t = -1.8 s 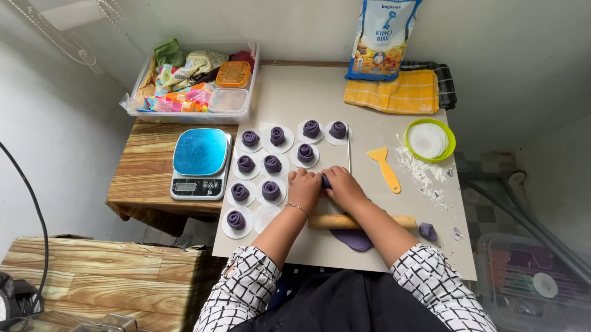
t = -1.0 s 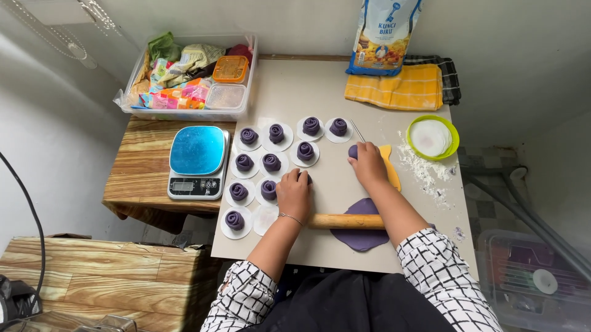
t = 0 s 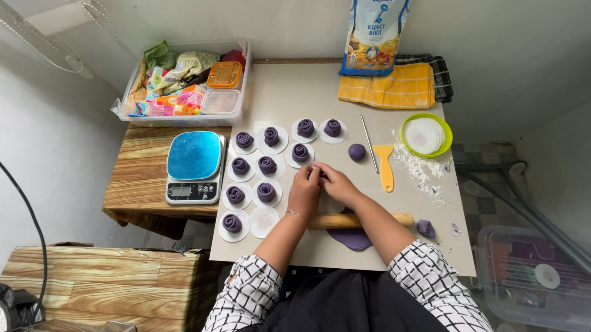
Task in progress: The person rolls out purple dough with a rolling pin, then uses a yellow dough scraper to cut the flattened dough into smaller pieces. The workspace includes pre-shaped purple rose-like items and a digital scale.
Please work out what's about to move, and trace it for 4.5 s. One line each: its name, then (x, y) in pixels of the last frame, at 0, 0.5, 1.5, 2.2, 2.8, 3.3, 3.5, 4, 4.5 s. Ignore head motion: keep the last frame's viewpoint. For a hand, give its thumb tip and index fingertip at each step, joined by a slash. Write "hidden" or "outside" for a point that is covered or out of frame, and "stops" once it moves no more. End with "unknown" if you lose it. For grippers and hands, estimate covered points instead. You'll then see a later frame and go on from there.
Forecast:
wooden rolling pin: (359, 220) (359, 220) (359, 220) (365, 221) (362, 215) (363, 223) (361, 227) (358, 199) (360, 222)
purple dough ball: (319, 175) (361, 166) stops
purple dough ball: hidden (299, 202) (328, 173) (341, 166) stops
left hand: (317, 180)/(317, 171) (341, 180)/(341, 168) (328, 184)/(324, 168) (344, 204)/(336, 188) (347, 190)/(339, 168) (347, 209)/(336, 187) (347, 224)/(335, 199) (343, 166)/(326, 146) (345, 217)/(330, 194)
right hand: (321, 179)/(313, 162) (359, 168)/(368, 158) (353, 172)/(362, 161) (380, 196)/(384, 185) (388, 190)/(403, 172) (383, 206)/(395, 186) (381, 218)/(391, 196) (384, 164)/(397, 145) (382, 213)/(393, 191)

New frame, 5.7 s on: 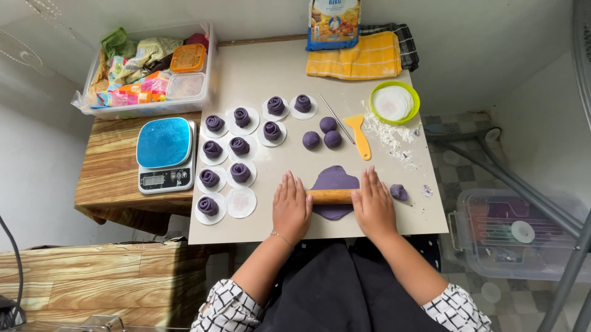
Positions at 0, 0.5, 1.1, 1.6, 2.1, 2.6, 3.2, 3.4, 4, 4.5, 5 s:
wooden rolling pin: (334, 196) (335, 188) (335, 191) (335, 213) (336, 197) (335, 216) (336, 201) (335, 209) (335, 202) (335, 202) (336, 227)
left hand: (312, 196)/(299, 179) (307, 152)/(296, 134) (307, 159)/(293, 143) (311, 202)/(300, 183) (313, 170)/(300, 153) (314, 213)/(305, 192) (317, 180)/(306, 162) (317, 202)/(307, 182) (317, 190)/(306, 171) (318, 188)/(306, 172) (306, 233)/(314, 217)
right hand: (353, 193)/(363, 171) (355, 139)/(366, 120) (358, 146)/(370, 128) (358, 192)/(368, 170) (359, 162)/(372, 141) (354, 204)/(362, 180) (354, 173)/(368, 150) (354, 193)/(364, 170) (354, 178)/(366, 155) (350, 181)/(361, 158) (362, 233)/(359, 217)

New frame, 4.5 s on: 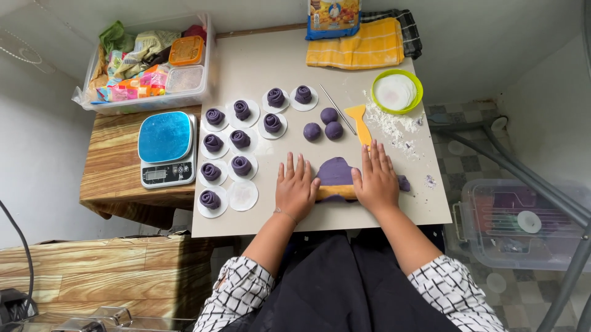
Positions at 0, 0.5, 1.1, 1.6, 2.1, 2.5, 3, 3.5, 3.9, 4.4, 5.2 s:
wooden rolling pin: (338, 192) (339, 218) (334, 200) (337, 176) (339, 195) (336, 191) (334, 170) (334, 193) (333, 174) (333, 170) (331, 159)
left hand: (320, 178)/(308, 162) (308, 223)/(316, 208) (316, 205)/(302, 179) (313, 152)/(297, 136) (321, 199)/(305, 175) (320, 195)/(306, 170) (314, 150)/(297, 134) (321, 204)/(306, 176) (315, 160)/(298, 138) (315, 153)/(297, 133) (308, 134)/(290, 118)
right hand: (353, 170)/(364, 147) (365, 222)/(362, 207) (356, 195)/(362, 179) (364, 136)/(375, 116) (362, 176)/(369, 155) (355, 175)/(365, 153) (350, 131)/(361, 108) (354, 184)/(361, 160) (351, 143)/(367, 121) (350, 136)/(364, 114) (353, 112)/(366, 94)

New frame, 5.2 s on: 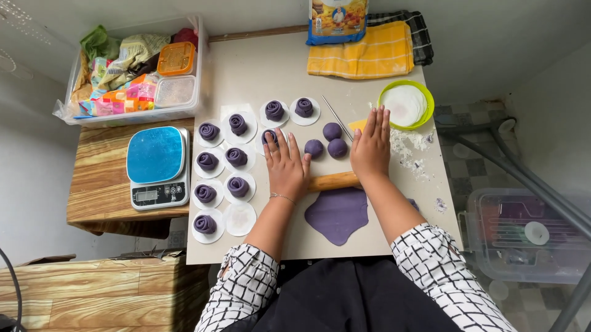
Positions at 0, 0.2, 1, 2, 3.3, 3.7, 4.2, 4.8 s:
wooden rolling pin: (334, 181) (333, 178) (336, 196) (339, 222) (339, 220) (339, 210) (339, 206) (339, 214)
left hand: (309, 154)/(290, 135) (307, 147)/(289, 130) (314, 185)/(299, 165) (314, 208)/(302, 185) (320, 210)/(309, 186) (318, 188)/(307, 166) (317, 179)/(305, 160) (321, 199)/(312, 179)
right hand: (359, 131)/(373, 111) (354, 126)/(368, 107) (353, 166)/(367, 141) (363, 196)/(373, 170) (359, 192)/(370, 169) (361, 174)/(376, 154) (364, 167)/(378, 148) (358, 187)/(373, 164)

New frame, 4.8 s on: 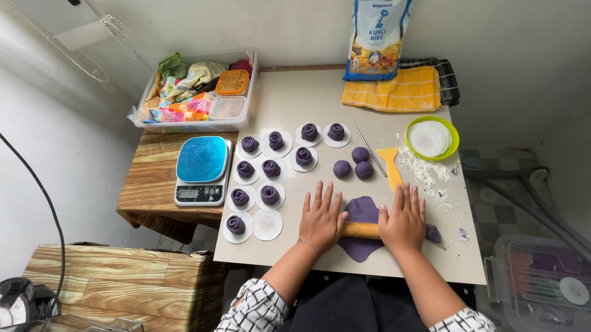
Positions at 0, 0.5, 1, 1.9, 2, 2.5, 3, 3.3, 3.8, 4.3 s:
wooden rolling pin: (364, 231) (363, 221) (361, 245) (361, 255) (360, 258) (363, 232) (364, 230) (362, 246) (362, 266) (361, 241)
left hand: (348, 212)/(340, 194) (348, 196)/(338, 172) (346, 250)/(336, 220) (343, 275)/(337, 243) (341, 280)/(336, 249) (347, 226)/(338, 200) (348, 220)/(339, 199) (334, 249)/(335, 229) (327, 267)/(336, 258) (329, 242)/(334, 231)
right hand: (383, 208)/(400, 187) (384, 190)/(401, 171) (384, 241)/(396, 219) (383, 273)/(388, 244) (383, 282)/(389, 252) (383, 220)/(393, 198) (383, 217)/(393, 196) (384, 255)/(389, 233) (402, 273)/(392, 264) (391, 251)/(386, 237)

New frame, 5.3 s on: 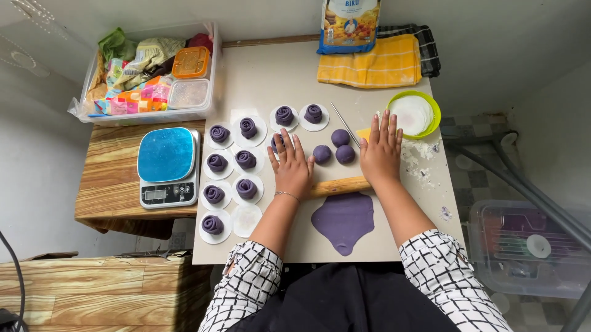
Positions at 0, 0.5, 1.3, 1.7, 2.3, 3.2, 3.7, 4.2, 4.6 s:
wooden rolling pin: (340, 186) (343, 198) (353, 231) (385, 208) (398, 189) (393, 181) stops
left hand: (313, 156)/(294, 136) (321, 185)/(305, 164) (326, 256)/(322, 231) (348, 241)/(338, 214) (353, 234)/(347, 206) (322, 235)/(308, 211) (318, 230)/(307, 212) (317, 223)/(309, 217) (318, 220)/(310, 215)
right hand: (362, 140)/(376, 117) (366, 167)/(375, 142) (378, 239)/(382, 221) (404, 258)/(416, 241) (395, 225)/(412, 216) (331, 192)/(332, 186) (332, 190)/(334, 189) (332, 191)/(337, 192) (333, 192)/(336, 195)

